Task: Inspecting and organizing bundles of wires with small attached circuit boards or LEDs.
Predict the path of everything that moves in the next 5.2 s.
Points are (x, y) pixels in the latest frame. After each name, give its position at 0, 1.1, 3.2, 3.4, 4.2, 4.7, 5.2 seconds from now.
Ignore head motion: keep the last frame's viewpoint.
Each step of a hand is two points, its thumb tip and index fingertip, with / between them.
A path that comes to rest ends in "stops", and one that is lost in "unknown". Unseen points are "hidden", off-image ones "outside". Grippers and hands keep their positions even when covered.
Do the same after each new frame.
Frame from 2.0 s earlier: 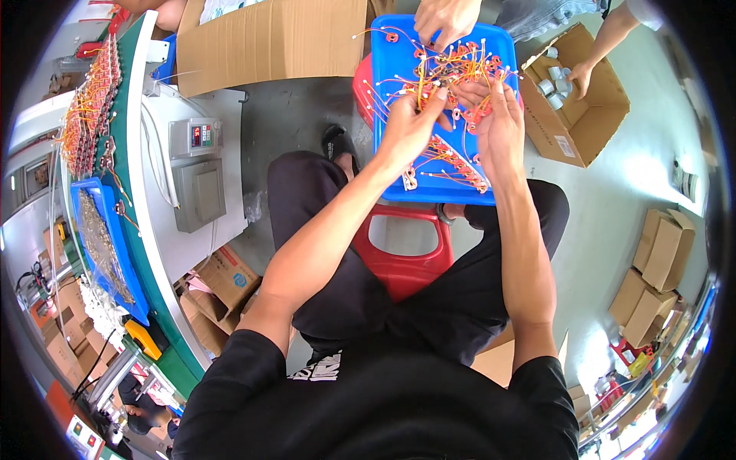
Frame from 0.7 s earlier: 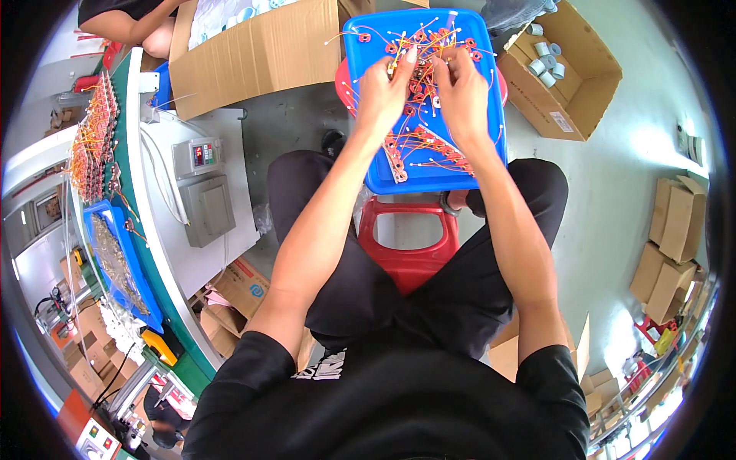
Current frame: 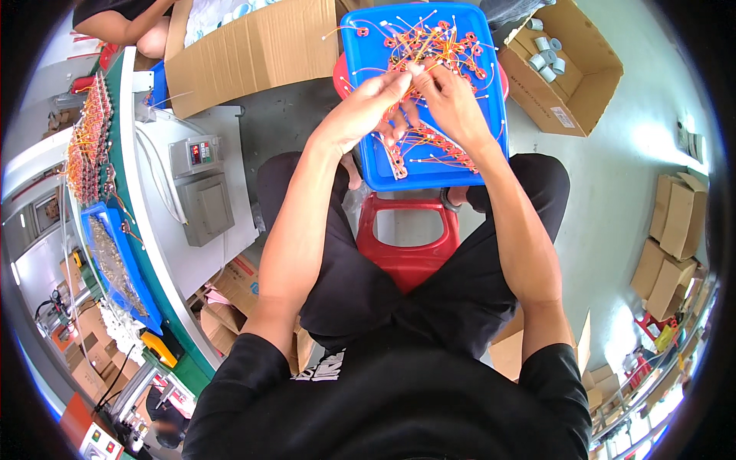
red circuit board strip with wires: (446, 145) (446, 145) (455, 106) (469, 114) (422, 231) (395, 312) (395, 322)
red circuit board strip with wires: (394, 155) (394, 155) (384, 142) (381, 141) (383, 131) stops
left hand: (410, 71)/(422, 91) (410, 76)/(420, 83) (368, 103)/(381, 104) (374, 136)/(385, 132) (414, 159)/(416, 170) (386, 228)/(403, 233) (382, 237)/(402, 237)
right hand: (412, 70)/(421, 86) (413, 65)/(422, 61) (456, 116)/(466, 113) (465, 106)/(468, 101) (423, 188)/(433, 193) (401, 229)/(411, 234) (395, 240)/(409, 242)

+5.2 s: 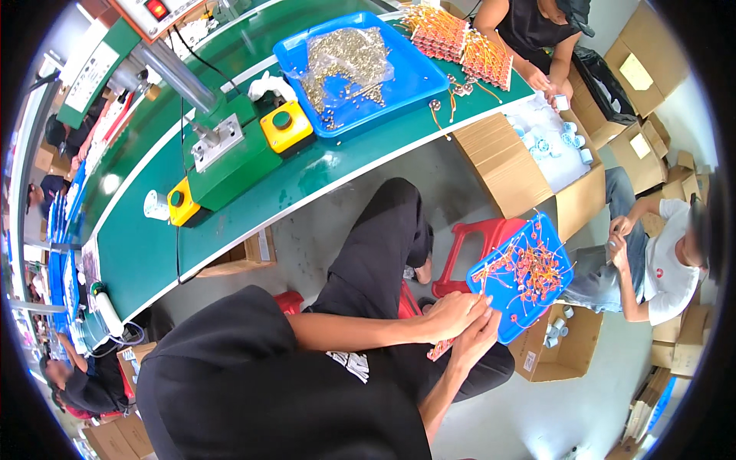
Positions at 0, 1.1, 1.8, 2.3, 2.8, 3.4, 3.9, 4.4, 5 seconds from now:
red circuit board strip with wires: (450, 340) (446, 325) (444, 341) (439, 342) (434, 340) (445, 354) (443, 338) (419, 318) (428, 313)
left hand: (487, 302)/(476, 312) (483, 281)/(469, 294) (478, 296)/(456, 320) (476, 307)/(448, 322) (471, 303)/(446, 320) (490, 313)/(460, 335) (481, 305)/(457, 327) (442, 285)/(434, 305) (449, 282)/(439, 294)
right hand: (489, 309)/(482, 317) (476, 301)/(472, 307) (471, 317)/(468, 323) (473, 319)/(469, 325) (469, 318)/(472, 320) (490, 324)/(481, 327) (495, 328)/(483, 329) (475, 285)/(473, 279) (506, 310)/(505, 307)

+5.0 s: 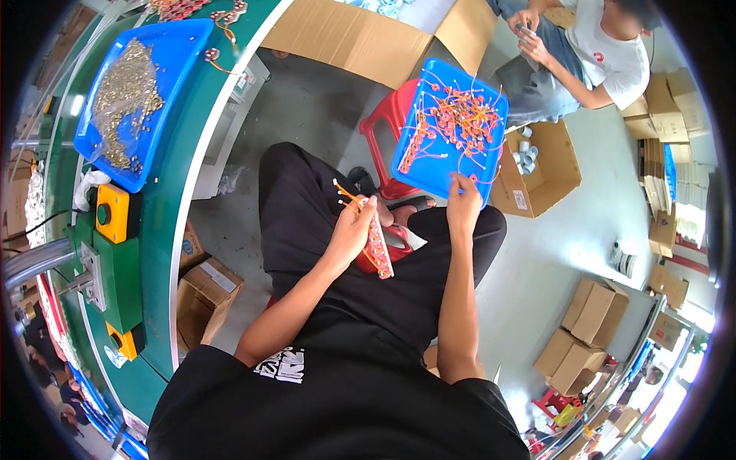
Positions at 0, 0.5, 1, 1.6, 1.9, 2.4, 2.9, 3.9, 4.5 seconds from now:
red circuit board strip with wires: (377, 242) (405, 239) (406, 253) (408, 257) (417, 246) (410, 258) (407, 268) (425, 250) (434, 244)
left hand: (374, 197)/(374, 215) (412, 192)/(406, 212) (417, 205)/(426, 225) (417, 205)/(429, 230) (424, 199)/(418, 221) (423, 205)/(413, 234) (421, 208)/(421, 237) (418, 185)/(417, 194) (458, 144)/(440, 127)
right hand: (457, 178)/(455, 174) (413, 220)/(415, 221) (416, 227)/(417, 230) (415, 230)/(416, 236) (426, 224)/(423, 227) (422, 230)/(422, 233) (415, 238)/(420, 239) (436, 221)/(429, 229) (452, 217)/(444, 225)

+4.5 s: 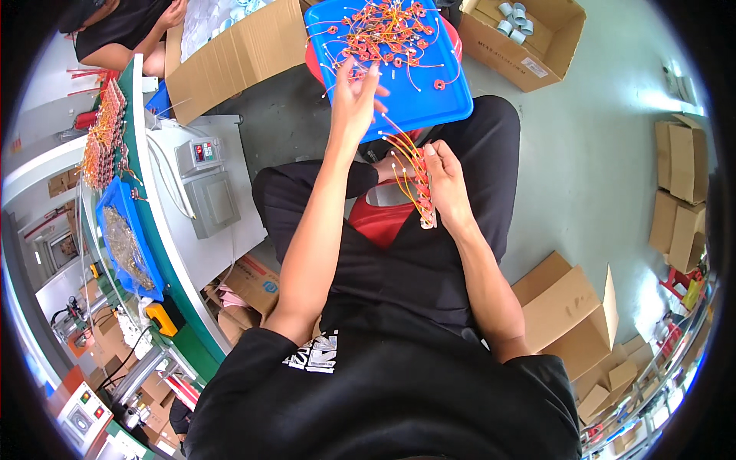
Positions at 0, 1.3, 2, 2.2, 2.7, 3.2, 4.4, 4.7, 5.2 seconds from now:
red circuit board strip with wires: (424, 189) (394, 203) (398, 229) (403, 237) (412, 245) (382, 204) (410, 224) (403, 236) (407, 234)
left hand: (374, 70)/(357, 64) (381, 168)/(389, 182) (382, 197)/(392, 210) (389, 205)/(399, 223) (404, 210)/(408, 227) (340, 181)/(389, 179) (394, 200)/(399, 212) (386, 208)/(390, 217) (378, 197)/(385, 208)
right hand: (428, 147)/(423, 162) (394, 183)/(398, 180) (388, 203)/(395, 207) (398, 213)/(403, 216) (411, 220)/(412, 225) (398, 222)/(403, 215) (416, 194)/(402, 215) (411, 194)/(395, 227) (407, 186)/(399, 231)

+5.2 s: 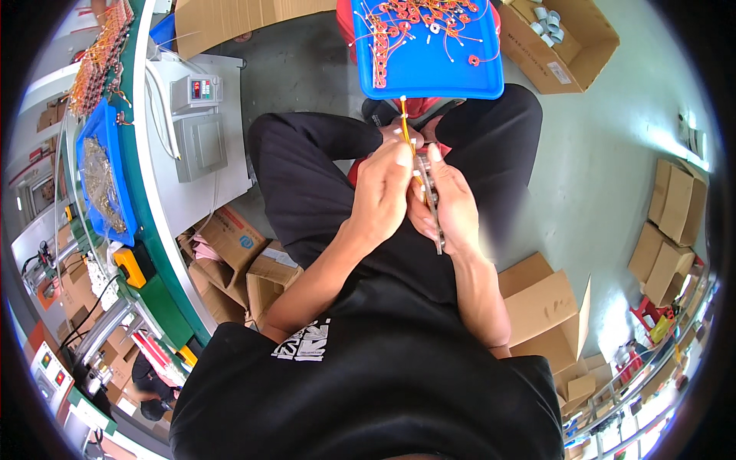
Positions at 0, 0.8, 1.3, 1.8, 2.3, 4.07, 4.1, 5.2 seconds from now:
red circuit board strip with wires: (429, 199) (444, 195) (412, 169) (414, 174) (412, 172) (420, 143) (422, 143) (439, 149)
left hand: (406, 153)/(407, 168) (429, 164)/(422, 163) (369, 123)/(376, 137) (359, 124)/(368, 138) (352, 132)/(361, 134) (432, 137)/(430, 146) (430, 137)/(429, 147) (447, 147)/(438, 163)
right hand: (439, 149)/(420, 194) (456, 142)/(428, 226) (463, 170)/(414, 189) (465, 189)/(427, 191) (475, 191)/(429, 189) (424, 179)/(433, 192) (424, 177)/(434, 193) (438, 175)/(436, 192)

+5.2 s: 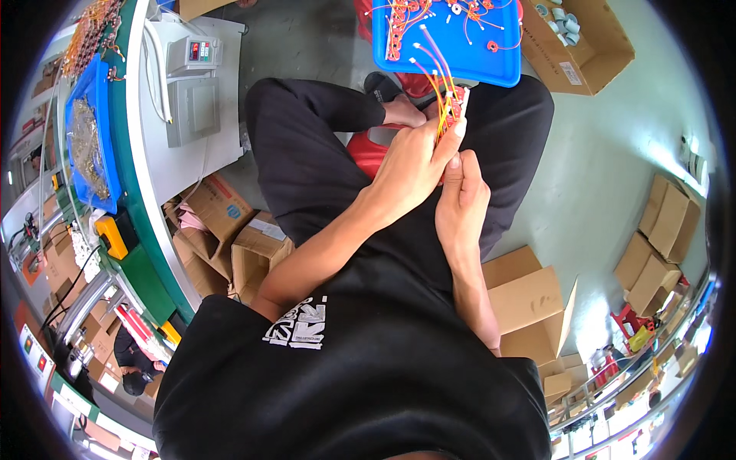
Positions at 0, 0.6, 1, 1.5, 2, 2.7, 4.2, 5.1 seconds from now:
red circuit board strip with wires: (453, 129) (457, 130) (439, 126) (444, 130) (437, 125) (443, 136) (448, 153) (430, 118)
left hand: (463, 127)/(450, 144) (456, 120)/(453, 138) (433, 109)/(437, 135) (440, 121)/(443, 138) (431, 115)/(439, 132) (436, 155)/(437, 152) (426, 141)/(397, 190) (427, 142)/(427, 138)
right hand: (450, 156)/(444, 173) (459, 155)/(450, 180) (445, 154)/(438, 174) (448, 157)/(439, 186) (445, 157)/(441, 179) (454, 160)/(440, 189) (449, 172)/(465, 157) (442, 134)/(433, 148)

